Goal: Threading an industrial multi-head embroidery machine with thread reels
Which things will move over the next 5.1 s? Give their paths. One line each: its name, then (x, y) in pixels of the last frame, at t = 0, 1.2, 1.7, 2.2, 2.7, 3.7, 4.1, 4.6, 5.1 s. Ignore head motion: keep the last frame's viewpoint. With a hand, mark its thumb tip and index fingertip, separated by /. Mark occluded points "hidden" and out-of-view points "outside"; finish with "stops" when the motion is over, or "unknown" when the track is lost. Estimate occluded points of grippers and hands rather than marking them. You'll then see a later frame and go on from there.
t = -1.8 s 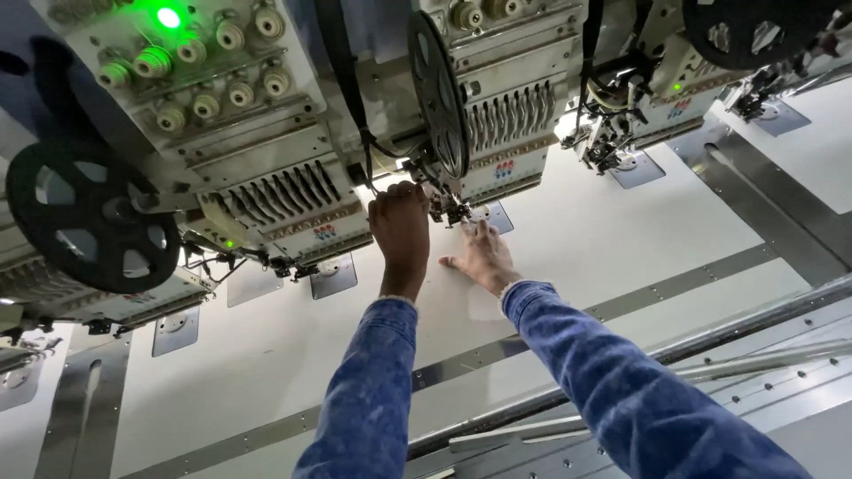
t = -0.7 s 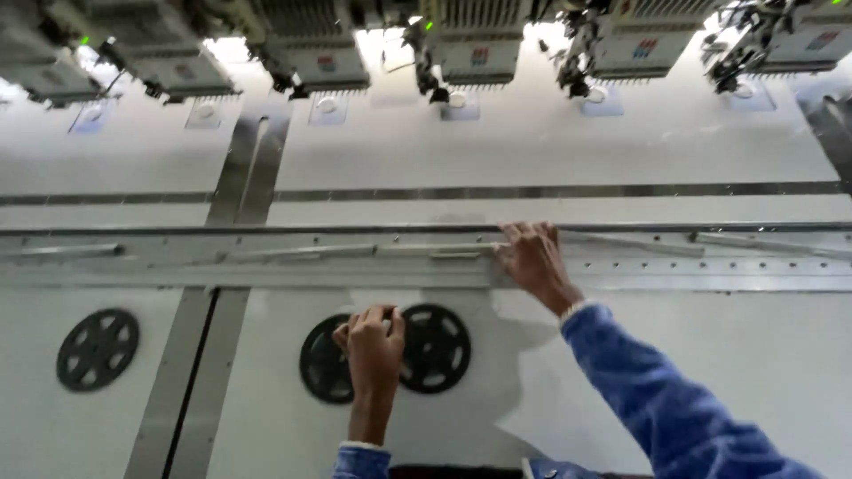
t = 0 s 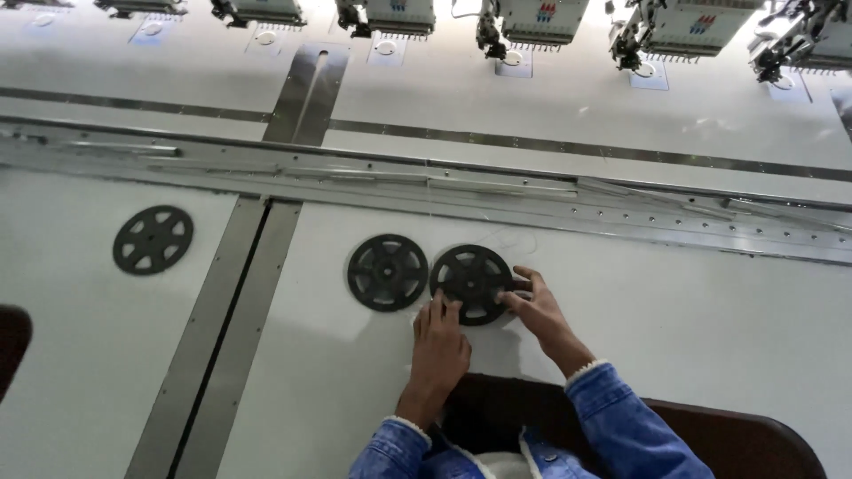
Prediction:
black spoked reel: (471, 283) (539, 432) (517, 453) (525, 400) (512, 413) (478, 402) (475, 393) (468, 398) (269, 308)
left hand: (461, 335)/(460, 307) (462, 439)/(472, 424) (477, 430)/(481, 414) (479, 427)/(473, 409) (464, 433)/(451, 399) (439, 408)/(426, 431) (438, 404)/(441, 416) (426, 404)/(436, 418) (230, 326)/(248, 337)
right hand: (496, 293)/(515, 269) (574, 412)/(570, 402) (532, 420)/(523, 401) (590, 384)/(592, 370) (552, 396)/(549, 381) (530, 386)/(528, 352) (521, 372)/(518, 368) (516, 375)/(514, 368) (502, 387)/(490, 379)

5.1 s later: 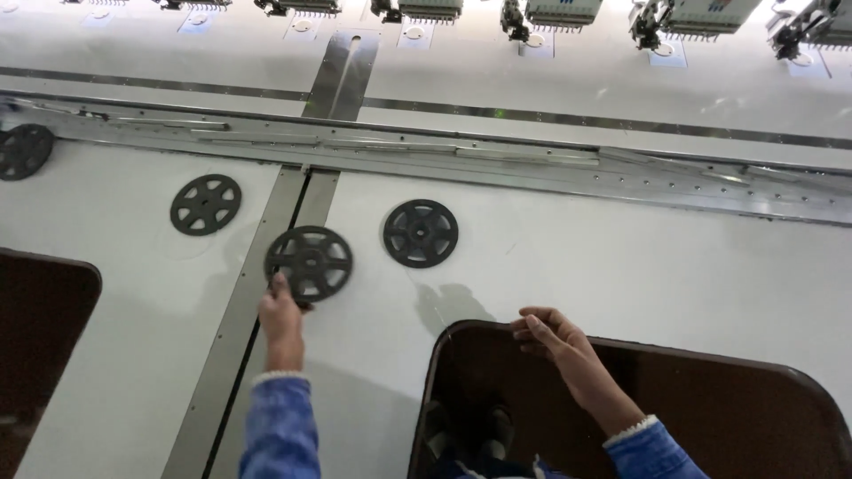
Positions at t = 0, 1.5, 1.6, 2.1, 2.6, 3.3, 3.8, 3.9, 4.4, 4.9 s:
black spoked reel: (421, 233) (496, 303) (503, 298) (507, 313) (504, 314) (525, 313) (499, 336) (504, 334) (496, 335) (484, 320)
left hand: (277, 274)/(290, 288) (483, 299)/(485, 282) (479, 305)/(474, 290) (476, 317)/(477, 302) (459, 313)/(464, 305) (458, 320)/(453, 326) (481, 331)/(478, 323) (481, 331)/(475, 322) (467, 328)/(465, 321) (445, 326)/(451, 329)
right hand: (531, 320)/(520, 316) (506, 289)/(496, 278) (520, 280)/(513, 274) (521, 304)/(514, 291) (533, 313)/(534, 277) (558, 303)/(564, 285) (521, 339)/(515, 318) (521, 328)/(515, 315) (530, 323)/(526, 294) (534, 299)/(530, 287)

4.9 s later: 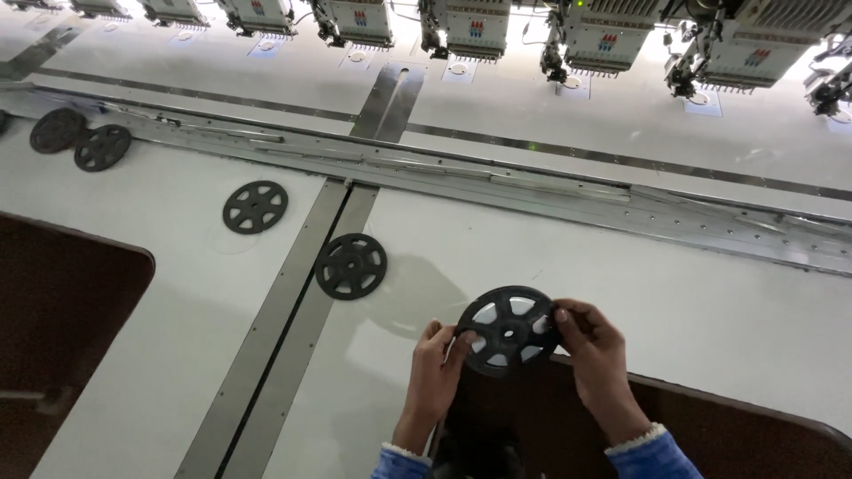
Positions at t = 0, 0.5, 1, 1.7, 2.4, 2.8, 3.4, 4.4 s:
black spoked reel: (509, 331) (360, 268) (352, 266) (348, 277) outside outside outside (117, 300)
left hand: (471, 333)/(475, 338) (332, 280)/(343, 295) (348, 293)/(354, 289) (336, 306)/(339, 308) outside outside outside (99, 267)/(128, 261)
right hand: (559, 317)/(556, 306) (505, 356)/(497, 349) (445, 417)/(440, 414) outside outside outside outside (213, 315)/(241, 317)

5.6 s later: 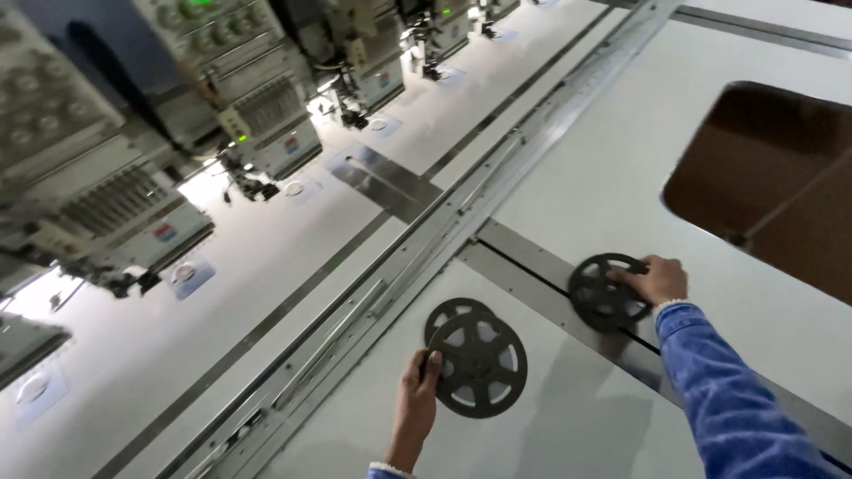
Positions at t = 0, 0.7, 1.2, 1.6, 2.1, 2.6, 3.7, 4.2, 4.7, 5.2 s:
black spoked reel: (611, 291) (469, 430) (370, 476) outside stops
black spoked reel: (477, 365) (452, 399) (366, 446) (363, 445) outside stops
black spoked reel: (457, 323) (457, 323) (461, 337) (441, 354) (366, 422) (319, 435) outside outside outside (354, 475)
left hand: (438, 353)/(444, 368) (412, 383)/(426, 386) (335, 454)/(319, 429) (342, 463)/(330, 438) (331, 446)/(340, 439) outside/(293, 454) outside/(366, 468) outside/(366, 473) outside/(339, 471) outside
right hand: (604, 272)/(634, 269) (487, 369)/(483, 386) (446, 342)/(476, 286) (436, 343)/(455, 317) (399, 388)/(390, 385) (403, 417)/(399, 431) (397, 477)/(393, 469) (396, 474)/(402, 474) (392, 474)/(404, 477) (385, 475)/outside

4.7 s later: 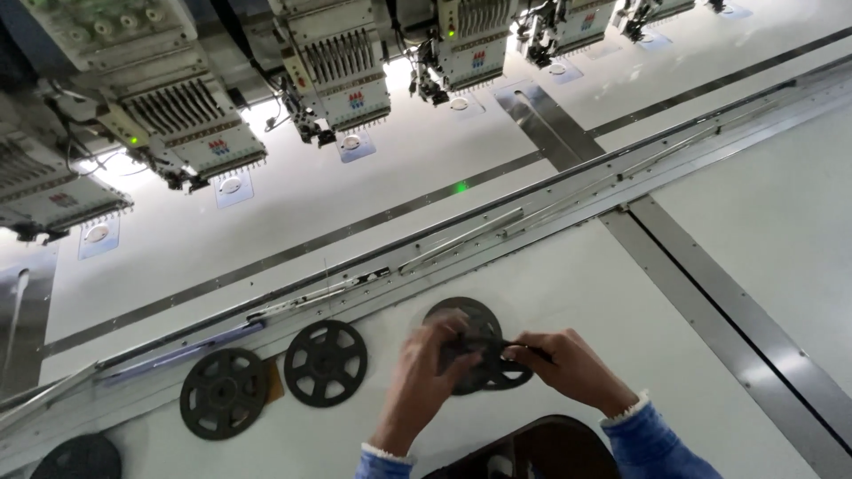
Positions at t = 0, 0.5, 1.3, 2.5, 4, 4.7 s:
black spoked reel: (461, 349) (461, 349) (461, 349) (359, 405) (352, 421) (352, 421)
black spoked reel: (462, 330) (462, 330) (462, 330) (356, 395) (351, 409) (351, 409)
black spoked reel: (494, 361) (462, 345) (452, 336) (361, 385) (397, 349) (403, 359)
black spoked reel: (325, 363) (325, 363) (326, 358) (201, 424) stops
left hand: (479, 360)/(467, 328) (420, 346)/(428, 348) (323, 372)/(284, 388) (318, 390)/(288, 382) (358, 339)/(361, 335) (364, 345)/(369, 337)
right hand: (507, 353)/(511, 363) (489, 357)/(501, 375) (473, 347)/(487, 329) (375, 367)/(391, 349) (443, 329)/(438, 320) (489, 320)/(480, 323)

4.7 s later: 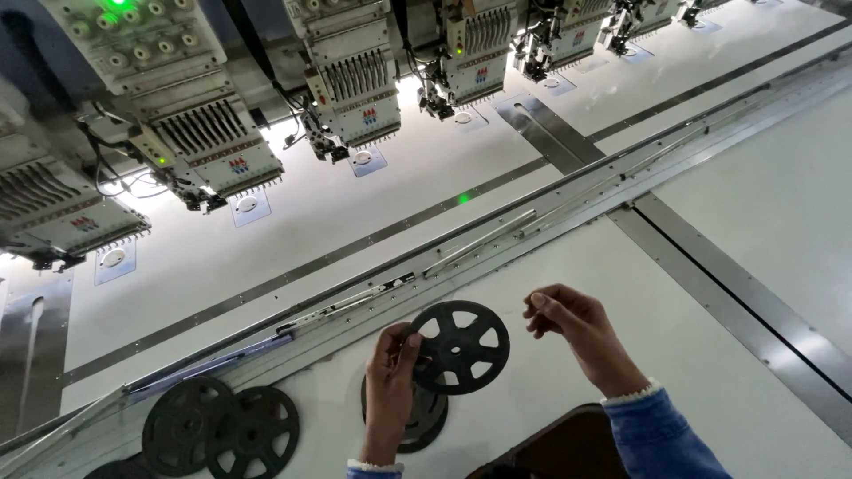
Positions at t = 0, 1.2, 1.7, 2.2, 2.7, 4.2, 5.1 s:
black spoked reel: (457, 347) (516, 156) (551, 53) outside outside outside hidden
left hand: (415, 338)/(417, 331) (495, 137)/(493, 137) (544, 17)/(544, 31) outside outside (563, 52)/(559, 54) (522, 83)/(519, 92)
right hand: (539, 303)/(527, 308) (551, 210)/(549, 205) (607, 84)/(584, 87) outside outside (579, 56)/(573, 62) (526, 88)/(525, 89)

